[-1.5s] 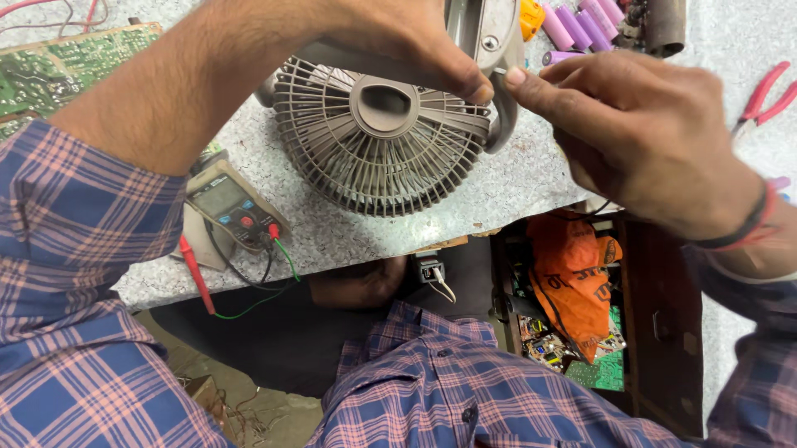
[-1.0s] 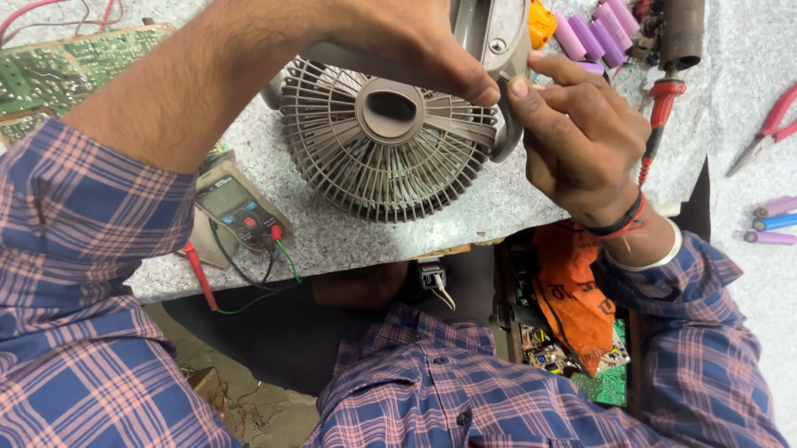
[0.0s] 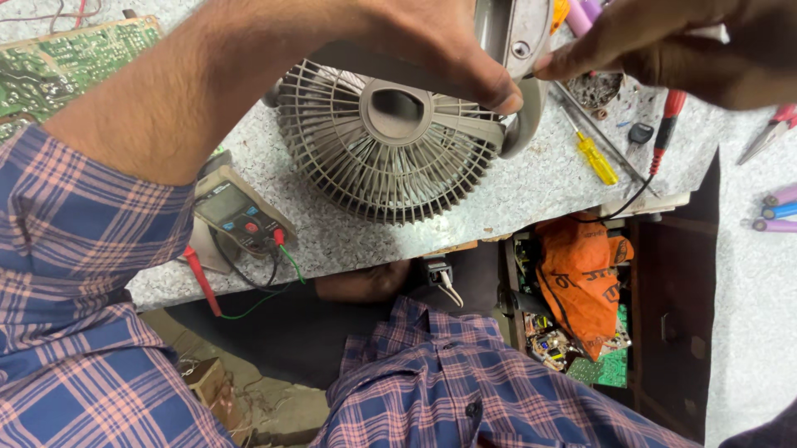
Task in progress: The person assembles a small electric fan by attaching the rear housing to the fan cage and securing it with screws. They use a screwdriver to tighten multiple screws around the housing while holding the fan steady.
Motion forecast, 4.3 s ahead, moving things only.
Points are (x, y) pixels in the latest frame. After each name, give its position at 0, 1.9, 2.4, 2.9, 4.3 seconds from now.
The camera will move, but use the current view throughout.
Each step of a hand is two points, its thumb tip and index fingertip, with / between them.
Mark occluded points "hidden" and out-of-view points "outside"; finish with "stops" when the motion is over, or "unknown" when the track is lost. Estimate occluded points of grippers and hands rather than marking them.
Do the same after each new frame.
small grey electric fan: (396, 92) (406, 75) (342, 80) (368, 93) (382, 125)
red-handled screwdriver: hidden (570, 87) (551, 105) (555, 116) (610, 104)
left hand: (500, 112)/(470, 57) (479, 32)/outside (239, 119)/outside (398, 137)/(364, 35) (420, 133)/(390, 53)
right hand: (604, 67)/(553, 70) (541, 53)/(543, 12) (518, 73)/(524, 28) (517, 87)/(518, 41) (581, 107)/(540, 92)

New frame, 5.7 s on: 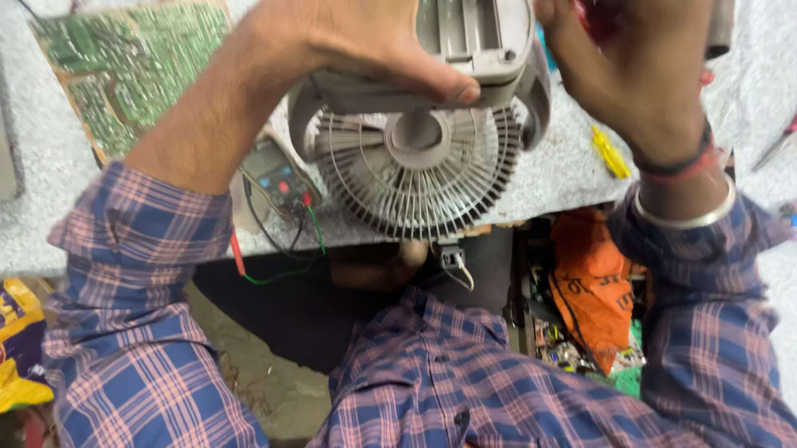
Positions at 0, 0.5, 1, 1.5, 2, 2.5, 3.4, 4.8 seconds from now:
small grey electric fan: (417, 109) (417, 106) (415, 101) (419, 98) (437, 111) (429, 108) (447, 105) (438, 109)
red-handled screwdriver: (595, 20) (608, 43) (592, 27) (589, 78) (623, 85) (588, 91) hidden (579, 83)
left hand: (459, 95)/(441, 21) (455, 93)/(428, 41) (460, 50)/(422, 19) (479, 74)/outside (478, 122)/outside (475, 107)/outside (487, 145)/outside (480, 144)/outside
right hand: (551, 19)/(554, 16) (581, 46)/(585, 39) (563, 31)/(567, 22) (556, 45)/(576, 38) (573, 89)/(594, 82) (538, 82)/(557, 79) (546, 119)/(564, 116) (543, 74)/(555, 65)

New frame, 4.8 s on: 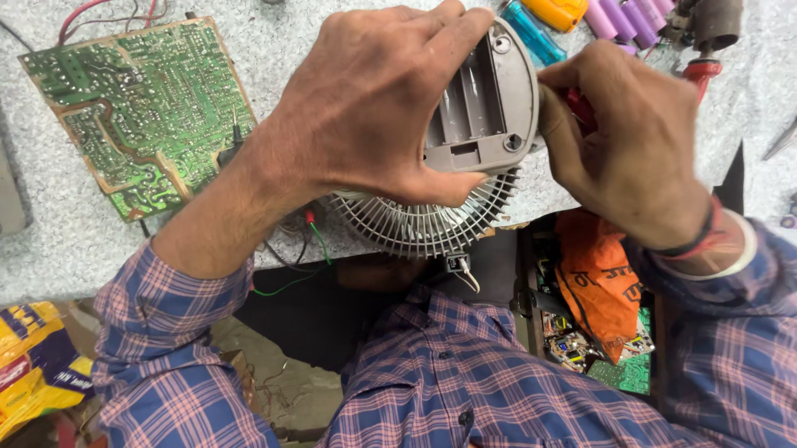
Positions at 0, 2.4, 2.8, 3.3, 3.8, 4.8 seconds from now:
small grey electric fan: (436, 137) (405, 140) (379, 127) (373, 125) (377, 124) (388, 124)
red-handled screwdriver: (578, 105) (613, 108) (651, 23) (580, 55) (573, 50) (532, 84)
left hand: (480, 168)/(480, 20) (452, 174)/(497, 41) (464, 211)/(478, 71) (461, 195)/(467, 48) (462, 186)/(473, 49) (465, 189)/(485, 61)
right hand: (541, 94)/(553, 87) (586, 110)/(592, 95) (649, 51)/(661, 29) (567, 74)/outside (553, 75)/(573, 9) (541, 133)/(597, 71)

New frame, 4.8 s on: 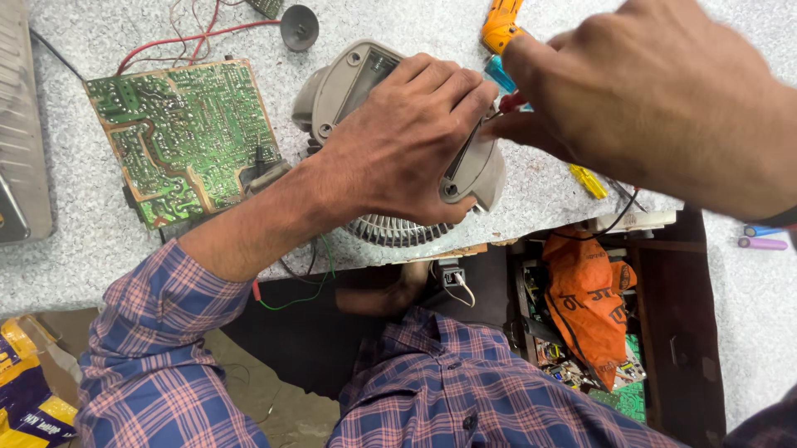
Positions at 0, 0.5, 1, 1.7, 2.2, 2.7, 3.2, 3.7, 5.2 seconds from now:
small grey electric fan: (398, 137) (401, 142) (401, 140) (405, 141) (406, 141) (408, 143) (407, 146) (411, 144) (425, 151)
red-handled screwdriver: (513, 102) (510, 101) (506, 101) (513, 101) (518, 101) hidden hidden hidden (497, 145)
left hand: (462, 193)/(477, 87) (465, 194)/(486, 87) (461, 198)/(477, 96) (459, 201)/(470, 97) (460, 199)/(482, 94) (437, 230)/(494, 106) (442, 215)/(439, 147) (463, 178)/(436, 135) (440, 169)/(427, 99)
right hand: (522, 139)/(562, 93) (516, 118)/(568, 69) (489, 129)/(507, 58) (489, 126)/(484, 96) (485, 132)/(491, 88) (511, 127)/(560, 94) (506, 138)/(512, 122) (543, 90)/(551, 81) (516, 148)/(492, 136)

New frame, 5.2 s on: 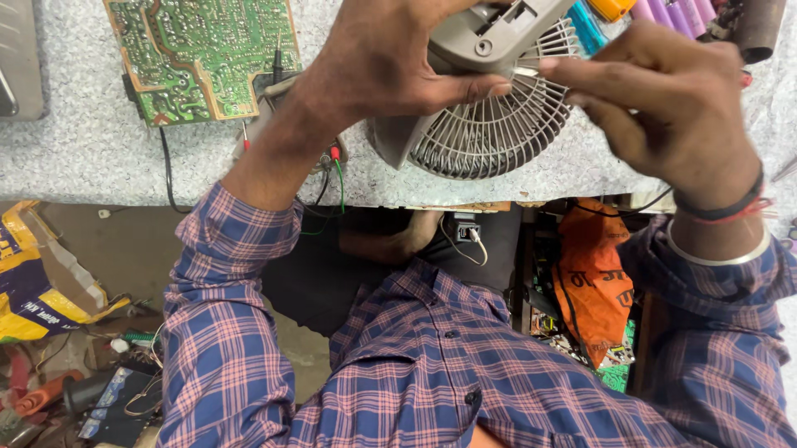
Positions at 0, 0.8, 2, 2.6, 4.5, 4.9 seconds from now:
small grey electric fan: (473, 75) (465, 79) (475, 88) (499, 78) (519, 53) (528, 49)
red-handled screwdriver: (560, 78) (526, 75) (542, 67) (587, 92) (750, 47) (738, 55)
left hand: (486, 100)/(489, 7) (482, 79)/(486, 1) (468, 75)/(459, 30) (518, 87)/(508, 25) (573, 129)/outside (587, 128)/outside
right hand: (582, 87)/(559, 66) (561, 108)/(531, 80) (558, 82)/(556, 66) (591, 97)/(591, 85) (755, 63)/outside (706, 75)/(795, 14)

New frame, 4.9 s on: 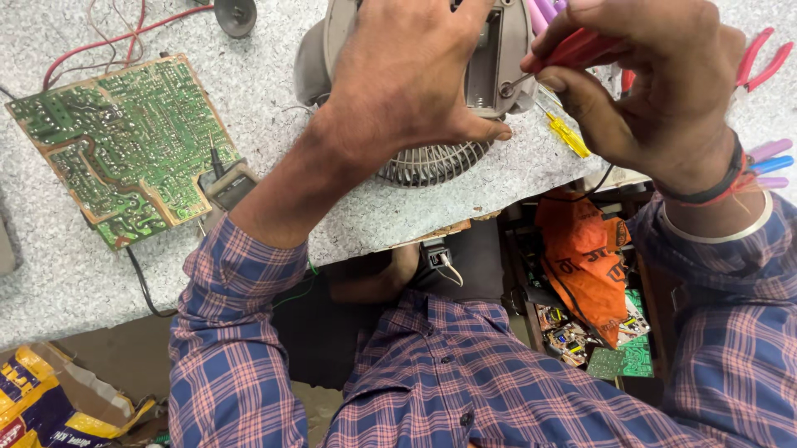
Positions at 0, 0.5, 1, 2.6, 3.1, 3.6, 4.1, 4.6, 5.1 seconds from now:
small grey electric fan: (423, 81) (421, 76) (423, 77) (414, 69) (417, 70) (412, 71) (408, 70) stops
red-handled screwdriver: (570, 52) (556, 64) (554, 76) (533, 54) (545, 57) (534, 60) (532, 61) (528, 61) (525, 61)
left hand: (499, 132)/outside (496, 122)/outside (507, 127)/outside (498, 106)/outside (501, 108)/(485, 4) (494, 111)/outside (494, 104)/outside (487, 108)/outside (488, 105)/outside
right hand: (558, 71)/(591, 14) (537, 94)/(577, 55) (544, 111)/(595, 69) (516, 92)/(546, 48) (540, 81)/(573, 23) (518, 89)/(544, 36) (517, 73)/(568, 37) (502, 78)/(537, 55) (496, 83)/(495, 53)

